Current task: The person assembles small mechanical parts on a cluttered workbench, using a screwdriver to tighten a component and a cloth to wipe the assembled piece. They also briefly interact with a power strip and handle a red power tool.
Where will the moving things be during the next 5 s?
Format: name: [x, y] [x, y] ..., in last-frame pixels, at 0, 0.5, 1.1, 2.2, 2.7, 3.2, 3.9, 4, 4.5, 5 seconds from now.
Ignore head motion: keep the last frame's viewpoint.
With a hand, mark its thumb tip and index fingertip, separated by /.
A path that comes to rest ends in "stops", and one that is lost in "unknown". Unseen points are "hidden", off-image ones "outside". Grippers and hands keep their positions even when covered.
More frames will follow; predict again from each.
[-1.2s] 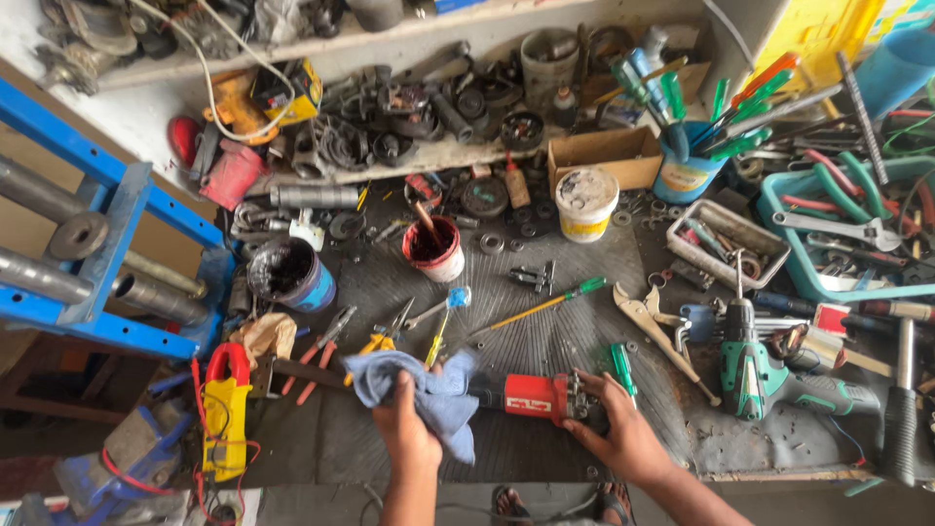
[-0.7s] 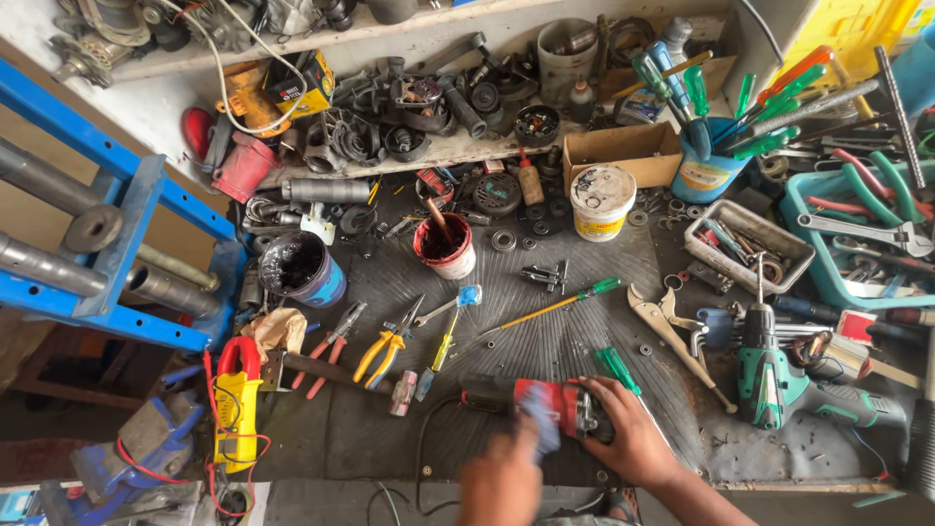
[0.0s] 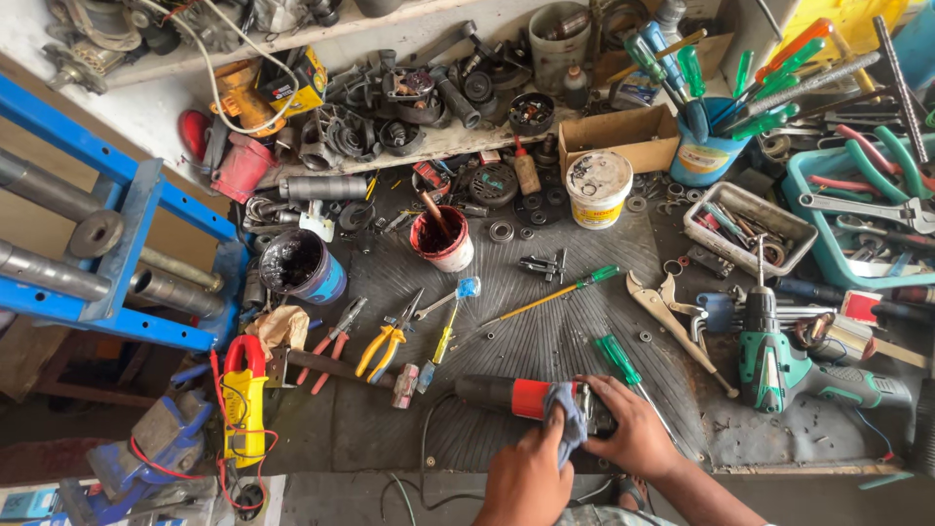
blue cloth: [565, 415] [577, 400] [432, 388] [347, 429] stops
red and black angle grinder: [526, 399] [528, 401] [542, 396] [531, 378] [552, 377] stops
black power cord: [424, 460] [424, 460] [424, 460] [446, 475] [484, 503] [590, 525] outside outside outside outside
left hand: [567, 465]/[557, 401] [569, 441]/[562, 385] [435, 418]/[418, 409] [467, 520]/[451, 514] outside outside [678, 514]/outside outside outside outside
right hand: [579, 440]/[585, 376] [587, 443]/[587, 381] [573, 433]/[594, 371] [557, 375]/[546, 339] [522, 493]/[528, 515] outside outside outside outside outside

